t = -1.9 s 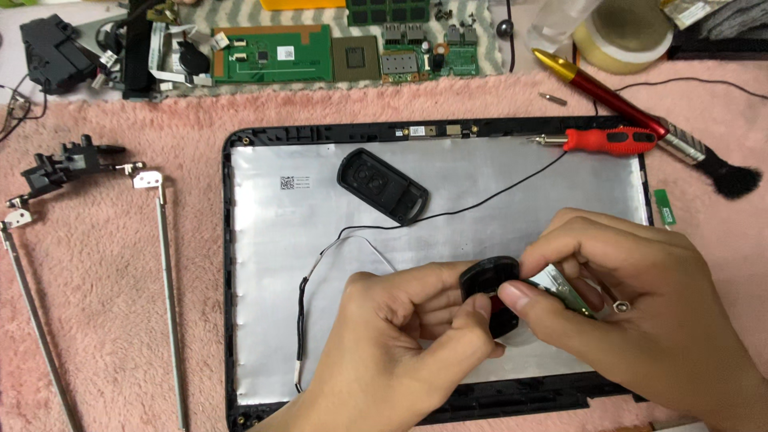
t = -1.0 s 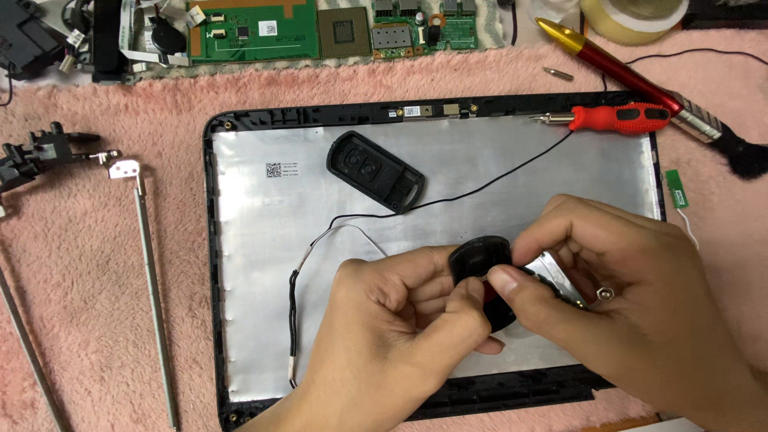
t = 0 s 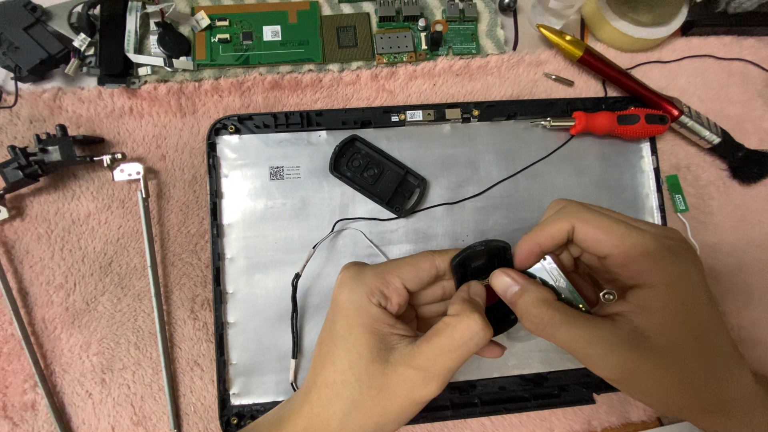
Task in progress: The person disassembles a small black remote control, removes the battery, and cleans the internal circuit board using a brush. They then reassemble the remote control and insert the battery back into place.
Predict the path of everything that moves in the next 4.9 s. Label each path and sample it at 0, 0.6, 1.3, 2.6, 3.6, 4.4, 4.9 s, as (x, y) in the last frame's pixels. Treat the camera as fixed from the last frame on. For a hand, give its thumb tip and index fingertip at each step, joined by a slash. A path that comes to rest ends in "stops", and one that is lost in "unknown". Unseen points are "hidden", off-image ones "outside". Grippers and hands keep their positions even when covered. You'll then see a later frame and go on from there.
black remote control shell with battery holder: (486, 283) (483, 281) (483, 281) (467, 251) (450, 233) (439, 230) (446, 236)
small green remote circuit board: (556, 282) (553, 280) (552, 282) (533, 254) (538, 245) (521, 237) (528, 236)
silver coin cell battery: hidden hidden hidden (468, 251) (448, 233) (439, 231) (446, 237)
thin silver precision screwdriver: (593, 282) (589, 280) (588, 282) (664, 237) hidden (671, 298) (654, 345)
left hand: (492, 291)/(516, 294) (494, 289)/(514, 295) (492, 290)/(512, 297) (473, 254)/(494, 227) (464, 258)/(474, 200) (454, 253)/(454, 168) (462, 260)/(462, 169)
right hand: (503, 281)/(522, 290) (504, 278)/(523, 284) (503, 280)/(523, 287) (578, 243)/(548, 214) (654, 340)/(566, 283) (563, 289)/(546, 272) (600, 306)/(545, 280)

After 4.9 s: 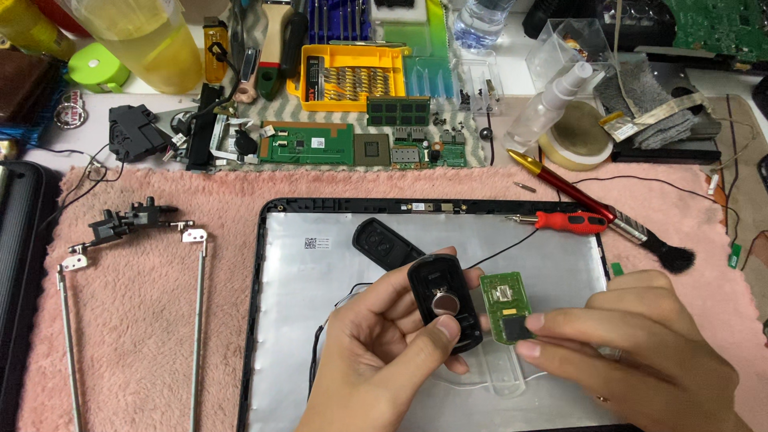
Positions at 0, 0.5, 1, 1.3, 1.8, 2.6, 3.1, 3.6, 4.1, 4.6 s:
black remote control shell with battery holder: (445, 304) (453, 308) (459, 310) (461, 314) (475, 334) (478, 350) (471, 349) (470, 346) (477, 340) (484, 354)
small green remote circuit board: (506, 307) (512, 282) (498, 284) stops
silver coin cell battery: (445, 305) (453, 309) (459, 311) (461, 315) (473, 332) (476, 348) (470, 347) (469, 342) (477, 340) (486, 353)
thin silver precision screwdriver: (596, 391) (596, 331) (558, 334) (572, 342) (600, 357) (572, 374) (562, 399) (518, 371) (577, 381) (598, 385)
left hand: (457, 322)/(456, 254) (462, 322)/(467, 274) (463, 327)/(483, 287) (460, 314)/(479, 283) (466, 325)/(474, 273) (467, 326)/(490, 294) (464, 324)/(482, 291) (463, 325)/(478, 286) (447, 312)/(475, 273) (470, 358)/(489, 285)
right hand: (558, 361)/(519, 341) (536, 288)/(524, 292) (512, 334)/(501, 314) (643, 310)/(549, 317) (597, 364)/(541, 351) (562, 381)/(515, 375) (522, 418)/(510, 390) (543, 416)/(511, 386) (533, 350)/(485, 338) (543, 431)/(484, 343)

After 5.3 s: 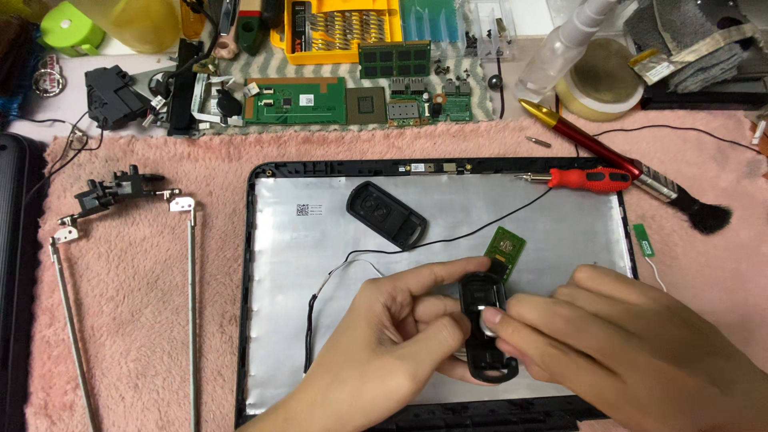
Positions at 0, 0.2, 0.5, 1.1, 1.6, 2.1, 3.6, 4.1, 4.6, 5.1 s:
black remote control shell with battery holder: (486, 326) (483, 321) (470, 310) (482, 332) (471, 311) (486, 307) (490, 313) (492, 321) stops
silver coin cell battery: (488, 322) (546, 321) (577, 311) (581, 341) (588, 344) (558, 333) (546, 278) (552, 284) stops
thin silver precision screwdriver: (644, 362) (655, 364) (658, 327) (672, 366) (698, 398) (676, 395) (657, 347) stops
left hand: (468, 322)/(497, 262) (453, 300)/(499, 258) (438, 290)/(492, 255) (463, 301)/(517, 252) (457, 285)/(507, 229) (468, 317)/(489, 231) (498, 363)/(514, 241) (504, 368)/(522, 249) (506, 369)/(526, 259) (505, 365)/(519, 253)
right hand: (524, 354)/(489, 316) (574, 326)/(544, 299) (603, 293)/(579, 283) (607, 352)/(577, 323) (598, 379)/(592, 329) (584, 371)/(561, 309) (565, 295)/(549, 265) (576, 305)/(560, 277) stops

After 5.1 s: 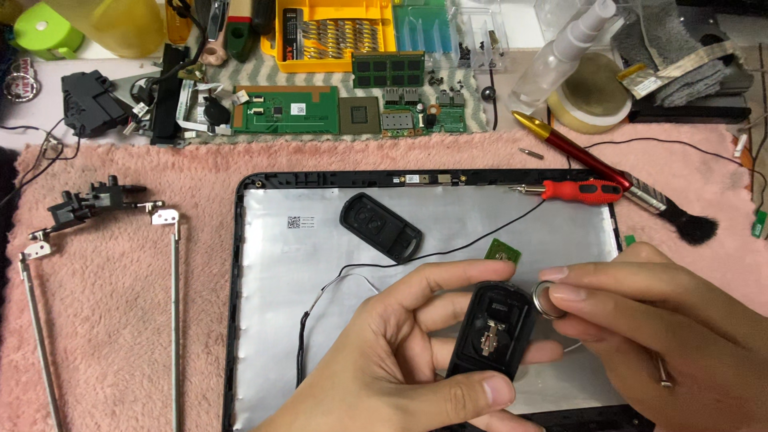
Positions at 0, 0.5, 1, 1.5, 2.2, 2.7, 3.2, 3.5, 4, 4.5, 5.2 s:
black remote control shell with battery holder: (490, 341) (490, 336) (485, 324) (478, 314) (489, 301) (488, 300) (489, 303) (482, 310) (476, 313) (481, 313) (485, 304)
silver coin cell battery: (550, 300) (554, 301) (554, 302) (556, 314) (545, 302) (536, 304) (493, 311) (481, 313) (476, 316) stops
thin silver precision screwdriver: (661, 368) (664, 370) (662, 368) (660, 365) (655, 368) (649, 370) (636, 364) (628, 361) (615, 355) (620, 357) (597, 360)
left hand: (506, 388)/(516, 268) (503, 386)/(516, 265) (481, 369)/(502, 256) (465, 334)/(489, 252) (466, 324)/(479, 232) (452, 331)/(480, 238) (485, 346)/(486, 244) (485, 333)/(484, 253) (478, 329)/(480, 253) (481, 328)/(481, 252) (484, 335)/(483, 251)
right hand: (576, 317)/(558, 291) (583, 317)/(562, 291) (583, 320)/(561, 291) (587, 325)/(565, 299) (567, 325)/(557, 295) (558, 331)/(545, 298) (529, 332)/(497, 310) (506, 327)/(491, 307) (519, 330)/(520, 293) (518, 329)/(518, 301) (497, 328)/(483, 297)

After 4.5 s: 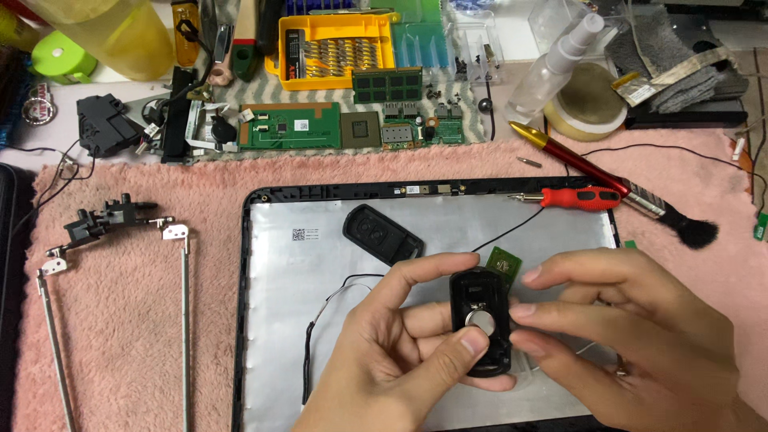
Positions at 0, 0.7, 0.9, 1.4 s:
silver coin cell battery: (480, 323) (478, 327) (479, 329) (511, 320)
thin silver precision screwdriver: (619, 362) (597, 365) (591, 365) (607, 350)
right hand: (519, 336)/(518, 308) (498, 335)/(483, 305) (499, 353)/(492, 324) (527, 327)/(522, 317)

